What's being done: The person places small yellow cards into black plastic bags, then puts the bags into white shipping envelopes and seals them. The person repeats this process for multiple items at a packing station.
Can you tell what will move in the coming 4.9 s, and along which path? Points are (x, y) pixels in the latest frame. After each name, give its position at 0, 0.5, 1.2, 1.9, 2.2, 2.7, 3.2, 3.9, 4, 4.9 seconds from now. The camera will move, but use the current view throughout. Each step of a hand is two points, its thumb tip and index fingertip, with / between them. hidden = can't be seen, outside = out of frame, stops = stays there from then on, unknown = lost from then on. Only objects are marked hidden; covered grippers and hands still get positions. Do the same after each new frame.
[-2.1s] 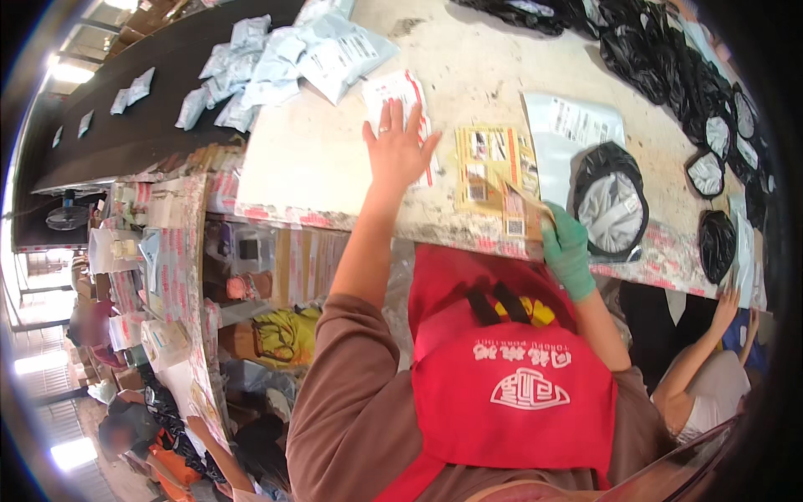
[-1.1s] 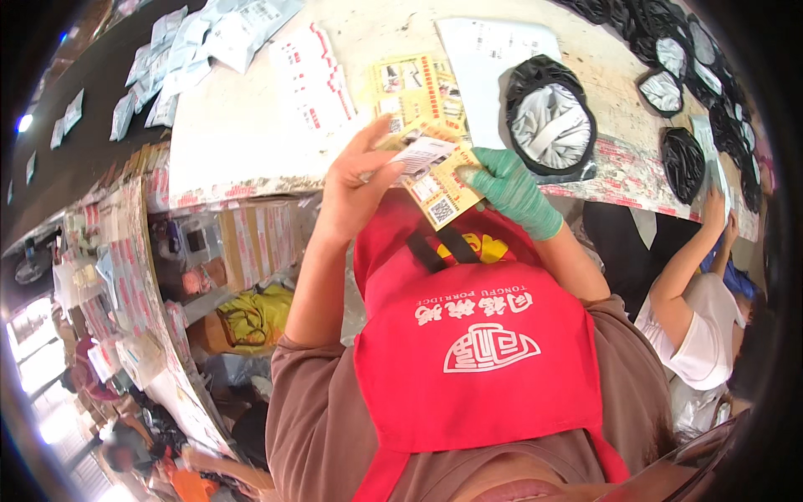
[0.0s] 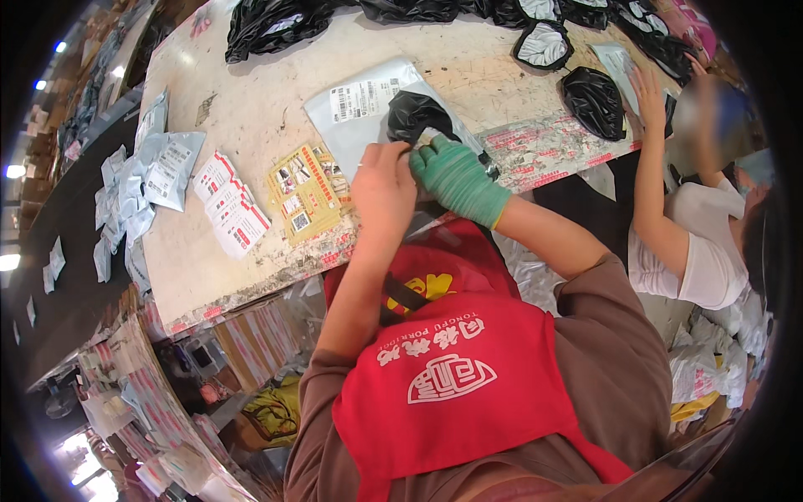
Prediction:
black plastic bag with silver lining: (420, 125) (404, 141) (443, 166) (452, 181) (420, 193) (419, 186) (421, 190) hidden hidden hidden
white shipping envelope: (366, 115) (366, 115) (366, 115) (366, 115) (366, 115) (383, 120) (395, 122) (383, 135) (382, 130) (405, 149)
left hand: (395, 158)/(396, 145) (413, 196)/(405, 164) (414, 193)/(420, 177) (400, 194)/(407, 174) (408, 203)/(406, 173) (388, 168)/(388, 158) (401, 198)/(403, 195) (406, 222)/(405, 224) (405, 221)/(405, 223) (400, 241)/(401, 242)
right hand: (425, 181)/(419, 158) (406, 176)/(408, 153) (455, 218)/(437, 172) (482, 193)/(483, 157) (448, 221)/(431, 185) (411, 225)/(396, 201) (418, 170)/(420, 154) (372, 154)/(371, 121) (370, 139)/(371, 108) (457, 240)/(447, 218)

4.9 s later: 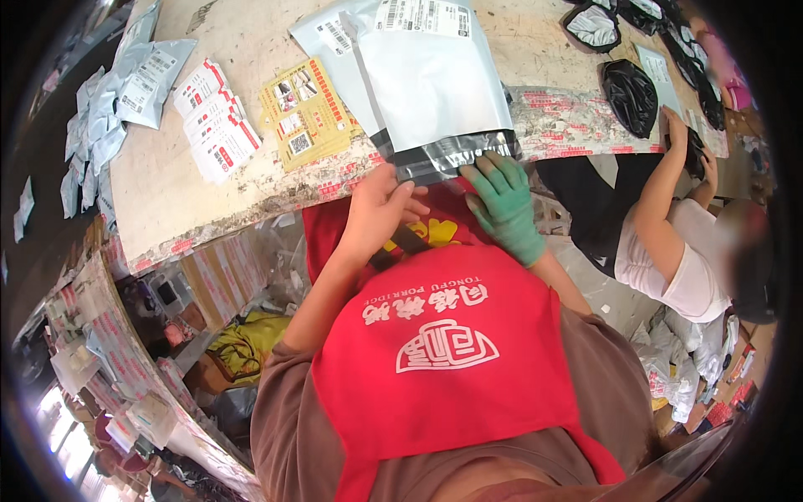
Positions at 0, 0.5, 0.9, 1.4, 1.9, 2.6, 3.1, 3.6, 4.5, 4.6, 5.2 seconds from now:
white shipping envelope: (433, 82) (433, 83) (427, 106) (431, 82) (423, 97) (222, 15) (191, 5) stops
black plastic bag with silver lining: (591, 26) (591, 26) (591, 26) (591, 26) (591, 26) (591, 26) (521, 47) (466, 88) (412, 97) (408, 98) (412, 105)
yellow printed card: (305, 113) (305, 113) (305, 113) (305, 113) (305, 113) (305, 113) (305, 113) (305, 113) (327, 135) (328, 134) (312, 117)
left hand: (408, 180)/(408, 181) (397, 191)/(401, 195) (351, 193)/(355, 179) (374, 134)/(374, 109) (368, 121)/(352, 93) (313, 91)/(303, 61) (424, 116)/(424, 75) (392, 83)/(414, 68) (329, 165)/(310, 132) (331, 154)/(312, 122) (315, 129)/(315, 111)
right hand: (470, 190)/(466, 165) (415, 179)/(416, 174) (547, 212)/(550, 207) (498, 136)/(497, 127) (473, 125)/(459, 107) (567, 63)/(580, 48) (517, 93)/(517, 68) (502, 145)/(504, 124) (459, 126)/(461, 97) (455, 130)/(460, 100) (434, 115)/(451, 106)

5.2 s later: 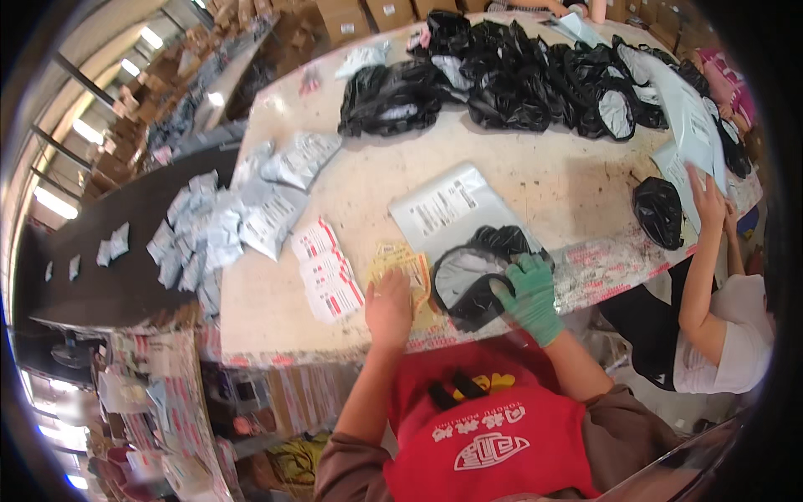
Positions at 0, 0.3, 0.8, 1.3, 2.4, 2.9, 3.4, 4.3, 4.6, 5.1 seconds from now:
yellow printed card: (404, 282) (406, 273) (441, 342) (472, 339) (502, 297) hidden hidden (534, 288) (467, 316) (458, 329)
white and red card: (336, 300) (336, 300) (336, 300) (336, 300) (336, 300) (336, 300) (336, 300) (353, 315) (349, 316) (366, 341)
pile of sealed white envelopes: (251, 220) (251, 220) (251, 220) (251, 220) (251, 220) (245, 219) (196, 264) hidden hidden hidden
left hand: (407, 293)/(407, 278) (408, 283)/(408, 269) (433, 345)/(435, 335) (442, 362)/(442, 351) (388, 245)/(389, 220) (304, 192)/(300, 183) (260, 252)/(255, 244) (379, 345)/(355, 315) (375, 344)/(347, 312) (370, 358)/(365, 335)
right hand: (497, 284)/(510, 275) (493, 281)/(506, 269) (479, 338)/(463, 317) (494, 336)/(497, 332) (510, 305)/(508, 290) (594, 235)/(596, 234) (576, 267)/(581, 258) (541, 293)/(540, 279) (487, 317)/(486, 304) (476, 327)/(473, 321)

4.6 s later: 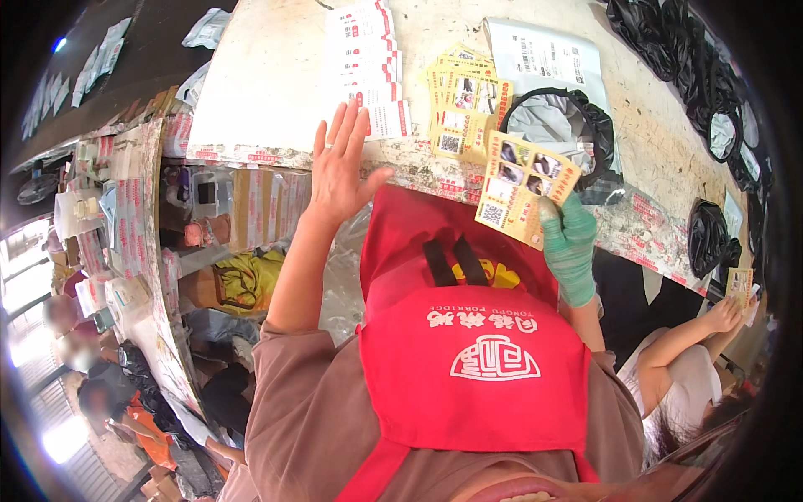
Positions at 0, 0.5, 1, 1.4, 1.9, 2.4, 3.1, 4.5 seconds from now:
black plastic bag with silver lining: (561, 136) (561, 136) (561, 136) (561, 136) (561, 136) (573, 141) (578, 151) (530, 198)
yellow printed card: (524, 188) (503, 196) (503, 199) (491, 218) (573, 218) (539, 142) hidden hidden
white and red card: (376, 120) (382, 160) (382, 165) (500, 209) hidden hidden hidden hidden
white shipping envelope: (548, 67) (548, 67) (548, 67) (548, 67) (548, 67) (548, 67) (548, 67) (575, 102)
left hand: (389, 168)/(371, 116) (374, 184)/(380, 153) (362, 180)/(374, 152) (467, 201)/(478, 186) (549, 230)/(570, 223) (530, 120)/(541, 101) (543, 121)/(551, 93) (568, 150)/(586, 144)
right hand: (543, 202)/(547, 188) (524, 206)/(519, 196) (523, 208)/(516, 196) (509, 219)/(510, 203) (544, 257)/(560, 206) (554, 155)/(557, 131) (582, 178)/(587, 146) (540, 184)/(542, 167)

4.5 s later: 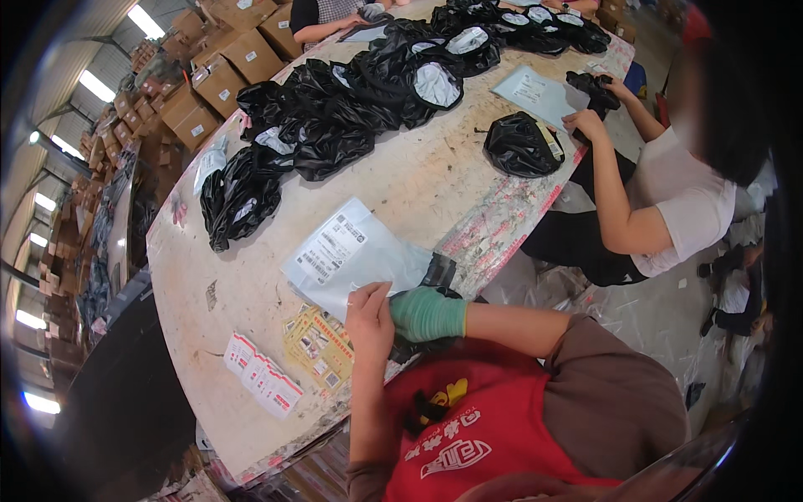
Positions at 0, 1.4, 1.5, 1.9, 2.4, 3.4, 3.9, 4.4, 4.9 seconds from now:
black plastic bag with silver lining: (404, 341) (421, 307) (419, 304) (419, 303) hidden hidden hidden hidden hidden
white shipping envelope: (355, 264) (392, 236) (392, 234) (394, 240) (387, 253) (390, 278) (389, 294) (386, 287) (402, 277)
left hand: (377, 301)/(378, 284) (405, 317)/(402, 309) (408, 317)/(403, 308) (410, 312)/(415, 305) (414, 327)/(416, 332) (405, 357)/(409, 358) (397, 378)/(407, 380) (380, 360)/(390, 337) (379, 323)/(360, 313)
right hand: (401, 325)/(394, 313) (404, 298)/(415, 292) (397, 288)/(410, 285) (405, 289)/(412, 277) (368, 268)/(371, 253) (430, 349)/(421, 341) (521, 308)/(523, 308) (459, 299)/(440, 298) (444, 282)/(445, 266)

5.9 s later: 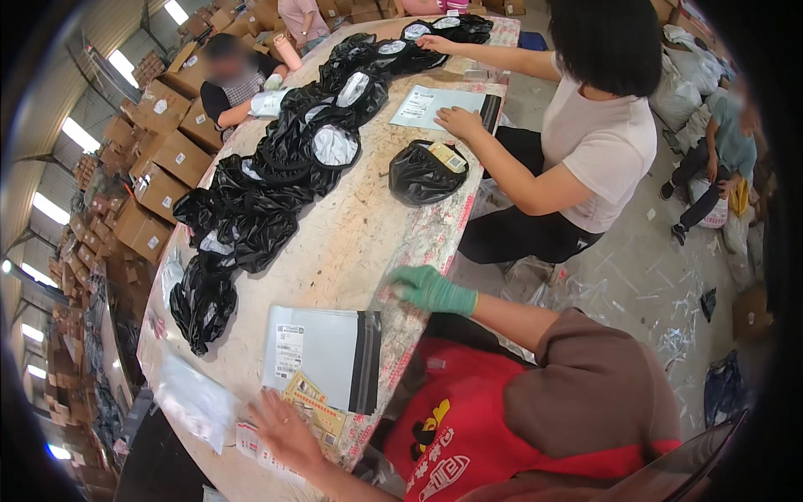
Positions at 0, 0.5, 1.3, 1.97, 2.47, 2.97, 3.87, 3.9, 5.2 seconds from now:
black plastic bag with silver lining: hidden hidden (296, 258) (361, 322) (340, 300) (338, 341) (340, 342) (340, 342) (342, 336)
yellow printed card: (315, 414) (315, 414) (315, 414) (315, 414) (315, 414) (315, 413) (350, 413) (348, 415) (316, 354)
white and red card: (291, 463) (291, 463) (291, 463) (291, 463) (291, 463) (291, 463) (333, 464) (335, 465) (327, 368)
left hand: (274, 419)/(268, 394) (373, 358)/(345, 339) (366, 358)/(331, 342) (349, 357)/(343, 336) (379, 363)/(364, 347) (332, 417)/(320, 408) (353, 476)/(334, 469) (351, 476)/(335, 470) (348, 363)/(331, 356)
right hand: (396, 296)/(390, 288) (363, 247)/(355, 222) (324, 269)/(310, 263) (408, 330)/(400, 331) (381, 332)/(359, 326) (376, 381)/(357, 379) (367, 388)/(375, 385) (366, 389)/(372, 386) (346, 344)/(324, 340)

